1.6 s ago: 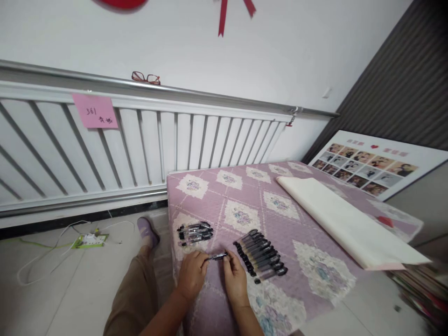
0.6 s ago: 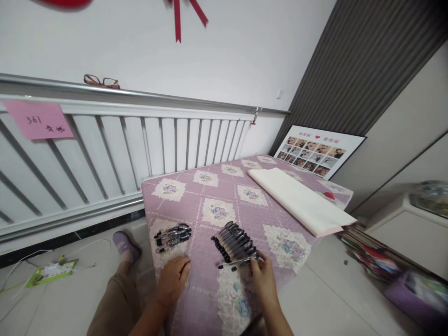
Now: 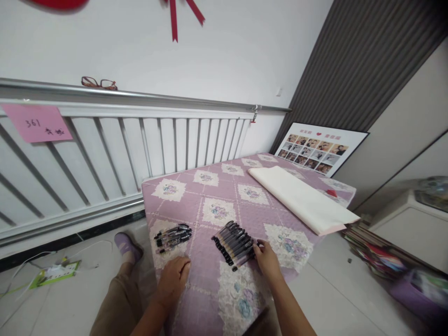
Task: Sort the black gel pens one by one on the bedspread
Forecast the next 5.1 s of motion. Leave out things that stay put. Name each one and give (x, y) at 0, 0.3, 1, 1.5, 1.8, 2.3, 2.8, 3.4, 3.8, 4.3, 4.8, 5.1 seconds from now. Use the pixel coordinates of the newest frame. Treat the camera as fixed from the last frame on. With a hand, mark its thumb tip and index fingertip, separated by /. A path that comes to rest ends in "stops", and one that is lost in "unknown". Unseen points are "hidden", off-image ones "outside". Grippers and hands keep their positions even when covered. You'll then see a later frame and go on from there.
black gel pen: hidden hidden hidden (175, 240) (178, 247) (180, 251) stops
left hand: (188, 264)/(192, 263) (188, 263)/(192, 263) (188, 260)/(192, 260) (174, 250)/(177, 239) (176, 251)/(179, 243) (174, 249)/(177, 242) (171, 245)/(176, 243) (172, 240)/(176, 240) (171, 239)/(175, 238) (173, 238)/(175, 239) (171, 240)/(173, 241) (181, 252)/(184, 253)
right hand: (254, 243)/(255, 240) (259, 247)/(260, 247) (233, 263)/(232, 263) (206, 273)/(205, 274) stops

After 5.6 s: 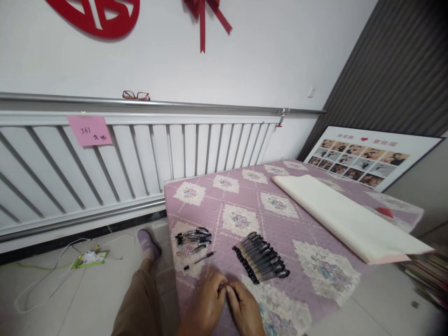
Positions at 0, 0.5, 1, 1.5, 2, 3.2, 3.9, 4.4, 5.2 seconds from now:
black gel pen: (198, 260) (198, 260) (200, 260) (203, 263) (209, 271) (214, 277) stops
left hand: (220, 288)/(227, 286) (209, 272)/(215, 263) (201, 265)/(205, 256) (202, 265)/(208, 262) (205, 272)/(213, 271) (209, 276)/(217, 277) stops
right hand: (228, 287)/(224, 291) (228, 286)/(225, 289) (229, 286)/(227, 285) (234, 284)/(232, 282) (233, 284)/(231, 282) (229, 288)/(226, 289) stops

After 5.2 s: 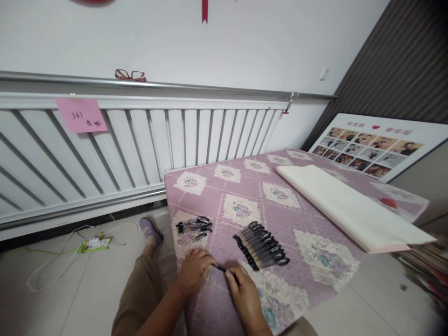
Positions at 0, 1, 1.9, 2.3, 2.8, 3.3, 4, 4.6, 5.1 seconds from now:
black gel pen: (214, 265) (215, 265) (215, 266) (217, 268) (217, 269) (213, 268) (216, 265) (217, 271) (227, 272)
pen cap with black clip: hidden (201, 236) (201, 236) (202, 235) (222, 264) (238, 266) (235, 268) (228, 272) (243, 272)
left hand: (210, 264)/(218, 265) (212, 265)/(218, 265) (196, 243)/(198, 234) (197, 242)/(200, 239) (211, 267)/(217, 263) (209, 270)/(214, 260) (208, 266)/(214, 266) (211, 272)/(216, 273) (208, 271)/(210, 258)
right hand: (228, 272)/(225, 275) (228, 272)/(226, 275) (227, 273)/(224, 272) (229, 273)/(225, 266) (231, 273)/(230, 264) (239, 269)/(237, 263) (240, 270)/(238, 262) (230, 275)/(226, 268) (247, 274)/(245, 267)

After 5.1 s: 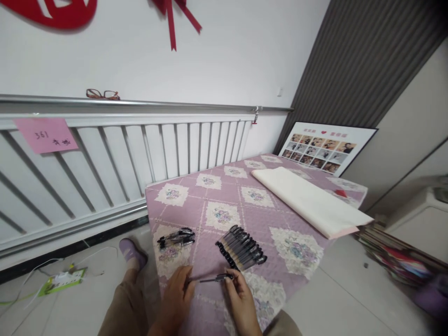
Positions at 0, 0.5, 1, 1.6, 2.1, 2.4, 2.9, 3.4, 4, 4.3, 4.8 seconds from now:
black gel pen: (209, 279) (263, 265) (252, 266) (251, 266) (252, 269) (252, 269) (252, 269) (252, 269) (253, 268) stops
pen cap with black clip: (224, 276) (276, 262) (262, 260) (262, 261) (263, 262) (262, 263) (262, 263) (263, 262) stops
left hand: (191, 283)/(192, 269) (192, 281)/(195, 276) (192, 281)/(195, 277) (197, 285)/(200, 281) (231, 290)/(231, 273) (236, 292)/(235, 276) (231, 291)/(231, 270) (232, 293)/(232, 272) (206, 299)/(210, 278) (194, 301)/(200, 282) (194, 298)/(201, 285)
right hand: (227, 278)/(226, 271) (274, 260)/(274, 257) (265, 253)/(266, 252) (269, 259)/(267, 257) (269, 260)/(265, 257) (269, 261)/(264, 256) (269, 261)/(264, 255) (269, 261)/(265, 255) (269, 261)/(265, 257) stops

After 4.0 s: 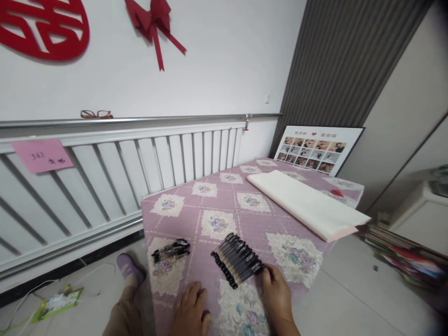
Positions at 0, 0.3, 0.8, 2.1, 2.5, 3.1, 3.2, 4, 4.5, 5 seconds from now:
left hand: (202, 315)/(206, 291) (189, 317)/(195, 296) (188, 314)/(196, 299) (163, 255)/(170, 253) (171, 253)/(173, 251) (171, 252)/(172, 251) (169, 251)/(171, 251) (164, 246)/(168, 246) (168, 251)/(169, 251) (168, 254)/(167, 253)

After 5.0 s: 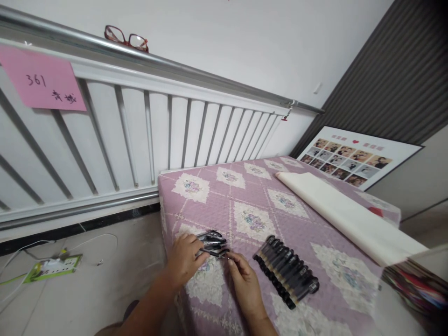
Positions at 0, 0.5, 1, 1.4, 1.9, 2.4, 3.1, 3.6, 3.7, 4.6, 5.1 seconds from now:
right hand: (229, 260)/(225, 255) (225, 261)/(223, 258) (225, 262)/(223, 259) (224, 262)/(222, 259) (223, 263)/(222, 261) (223, 263)/(222, 259) (223, 262)/(221, 260) (222, 261)/(220, 265) (222, 262)/(220, 259) (222, 263)/(221, 259) (223, 262)/(221, 263)

